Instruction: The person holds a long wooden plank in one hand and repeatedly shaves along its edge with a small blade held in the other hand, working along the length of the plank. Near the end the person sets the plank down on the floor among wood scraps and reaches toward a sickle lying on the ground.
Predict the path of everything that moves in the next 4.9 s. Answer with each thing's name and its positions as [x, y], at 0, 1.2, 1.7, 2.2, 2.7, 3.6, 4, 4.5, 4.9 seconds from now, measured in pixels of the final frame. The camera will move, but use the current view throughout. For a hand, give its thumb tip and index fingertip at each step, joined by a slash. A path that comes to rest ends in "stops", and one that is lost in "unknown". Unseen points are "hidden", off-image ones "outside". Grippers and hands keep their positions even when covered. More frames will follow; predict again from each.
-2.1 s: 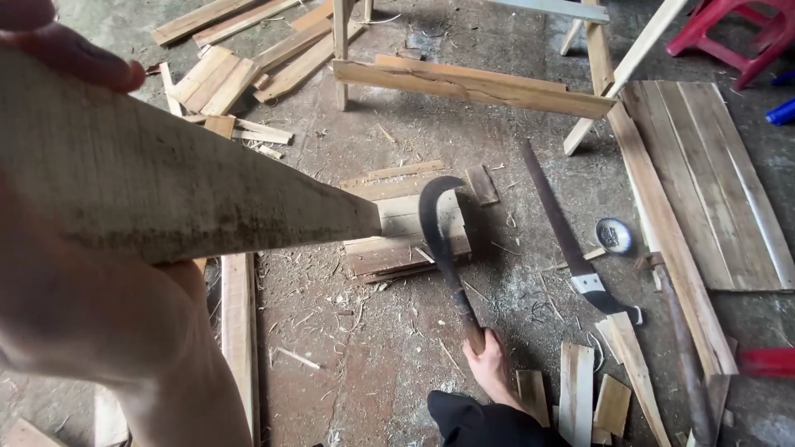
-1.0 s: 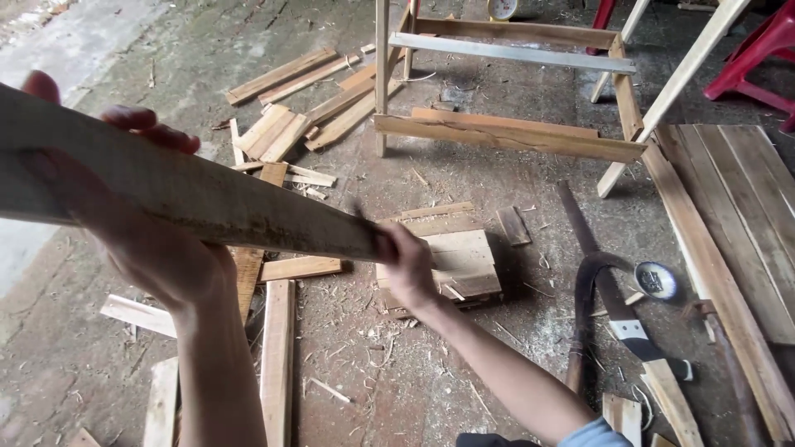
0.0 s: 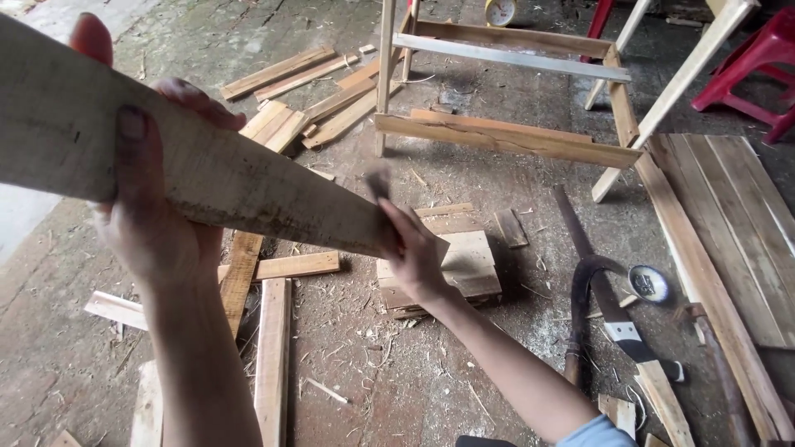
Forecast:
long wooden plank: [236, 180] [253, 200] [251, 205] [245, 194] [245, 186] [250, 189] [249, 186] [251, 189] [261, 183]
small flat brown shaving tool: [379, 190] [404, 222] [354, 218] [337, 201] [317, 189] [375, 213] [384, 183] [457, 237] [461, 237]
left hand: [154, 120]/[101, 29] [132, 134]/[126, 131] [113, 133]/[118, 135] [112, 123]/[119, 117] [117, 117]/[123, 114] [118, 108]/[128, 103] [118, 110]/[123, 96] [103, 108]/[123, 92] [103, 103]/[105, 113]
right hand: [377, 233]/[377, 203] [397, 240]/[395, 216] [365, 247]/[354, 226] [354, 239]/[348, 213] [348, 231]/[340, 206] [370, 244]/[362, 222] [395, 220]/[404, 187] [457, 244]/[458, 234] [459, 241]/[461, 229]

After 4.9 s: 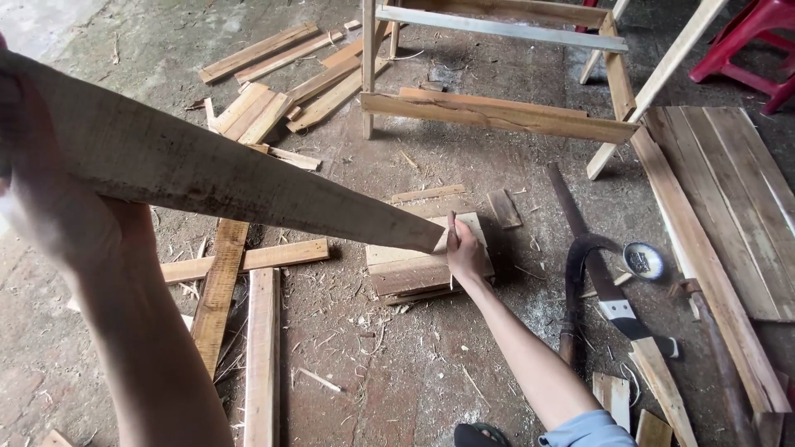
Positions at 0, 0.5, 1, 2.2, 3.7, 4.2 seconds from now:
long wooden plank: [224, 176] [213, 170] [195, 161] [225, 193] [217, 219] [209, 225]
small flat brown shaving tool: [451, 225] [336, 163] [323, 149] [439, 201] [315, 204] [369, 205]
left hand: [28, 93]/[33, 104] outside/[10, 114] outside/[21, 98] [3, 146]/[56, 121] outside/[35, 174] outside/[22, 187]
right hand: [448, 229]/[450, 217] [364, 215]/[359, 184] [375, 202]/[363, 172] [447, 215]/[447, 199] [353, 225]/[342, 201] [389, 227]/[384, 205]

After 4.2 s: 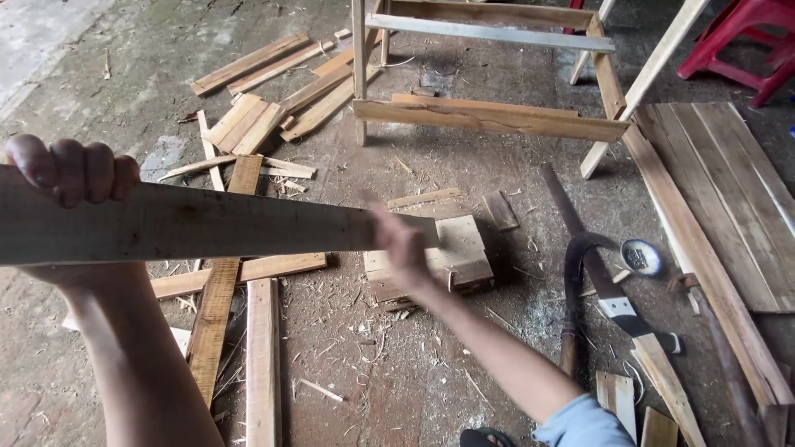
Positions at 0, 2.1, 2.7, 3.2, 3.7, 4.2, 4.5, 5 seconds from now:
long wooden plank: [217, 223] hidden [244, 229] [249, 194] [238, 205] [241, 209] [240, 211] [235, 215]
small flat brown shaving tool: [371, 205] [425, 198] [444, 162] [351, 160] [388, 239] [432, 258] [400, 237] [413, 232]
low slatted wooden block: [437, 255] [411, 225] [409, 180] [417, 181] stops
right hand: [392, 226]/[386, 204] [424, 262]/[425, 209] [421, 226]/[437, 174] [378, 221]/[373, 174] [398, 270]/[390, 224] [431, 271]/[425, 236] [406, 260]/[395, 228] [418, 255]/[415, 223]

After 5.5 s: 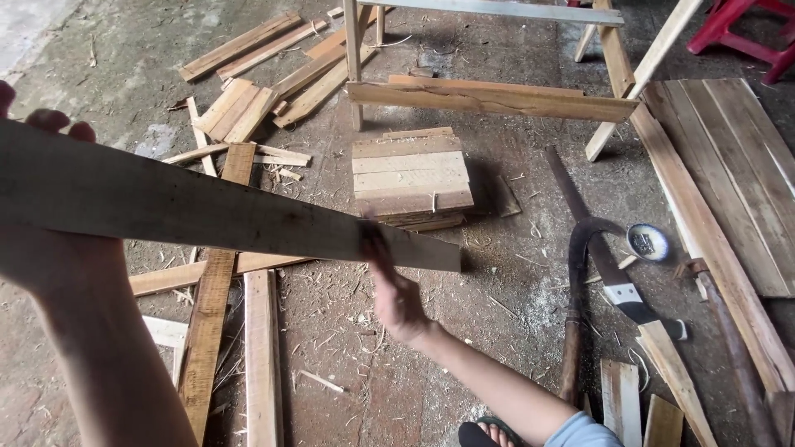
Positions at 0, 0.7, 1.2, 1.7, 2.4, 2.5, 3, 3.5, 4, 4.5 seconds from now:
long wooden plank: [217, 214] [210, 210] [198, 214] [219, 222] [223, 223] [222, 227] [231, 216] [232, 196] [227, 204] [236, 222]
small flat brown shaving tool: [370, 236] [418, 243] [380, 238] [377, 218] [466, 232] [448, 228] [455, 231] [448, 245] [441, 229] [408, 218]
left hand: outside/[2, 101] outside/[9, 101] outside/[4, 111] outside outside outside/[5, 180] [19, 173]/[16, 175] outside/[20, 59] outside outside/[7, 131]
right hand: [379, 262]/[362, 235] [411, 263]/[401, 231] [385, 265]/[367, 234] [376, 249]/[368, 216] [456, 251]/[454, 212] [444, 248]/[446, 209] [451, 260]/[440, 221] [439, 262]/[432, 228] [432, 237]/[438, 209] [417, 243]/[411, 208]

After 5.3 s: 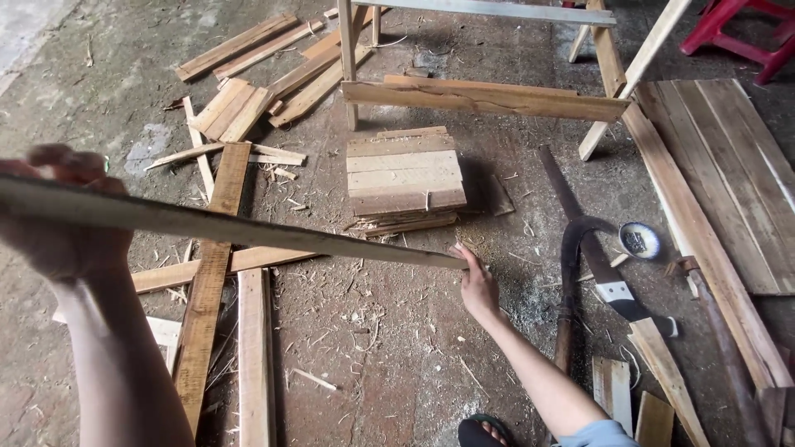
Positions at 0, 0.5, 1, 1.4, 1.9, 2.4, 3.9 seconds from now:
long wooden plank: [230, 230] [238, 212] [235, 201] [235, 193] [250, 196] [255, 198] [244, 194]
small flat brown shaving tool: [468, 256] [462, 261] [375, 221] [362, 200] [404, 235] [435, 250] [363, 215]
left hand: outside/[21, 130] outside outside/[17, 30] outside/[29, 16] [21, 143]/[74, 85] [22, 148]/[85, 101] [0, 141]/[77, 94]
right hand: [468, 275]/[458, 240] [465, 283]/[460, 250] [380, 251]/[376, 223] [376, 245]/[370, 213] [414, 266]/[412, 229] [440, 273]/[440, 240] [374, 253]/[364, 221]

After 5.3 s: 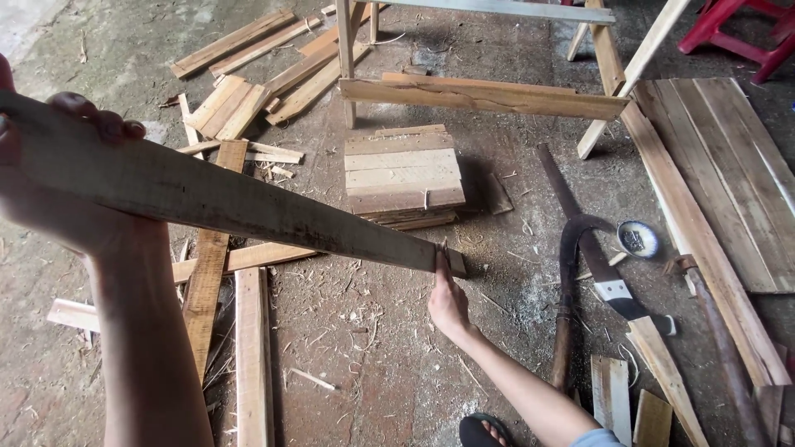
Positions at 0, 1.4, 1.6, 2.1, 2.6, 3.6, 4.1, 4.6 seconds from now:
long wooden plank: [236, 204] [235, 212] [234, 213] [236, 208] [234, 212] [265, 182] [319, 233] [182, 178]
small flat brown shaving tool: [442, 255] [415, 230] [451, 254] [470, 265] [472, 266] [416, 216] [362, 168] [331, 261]
left hand: [5, 135]/outside outside/[43, 125] outside/[47, 123] outside/[55, 117] outside/[10, 96] [141, 121]/[274, 47] [390, 326]/[392, 306] [147, 157]/[138, 76]
right hand: [431, 276]/[431, 240] [417, 262]/[409, 224] [446, 277]/[441, 232] [460, 283]/[461, 251] [459, 279]/[456, 245] [346, 291]/[340, 193] [403, 192]/[408, 231] [371, 231]/[342, 227]

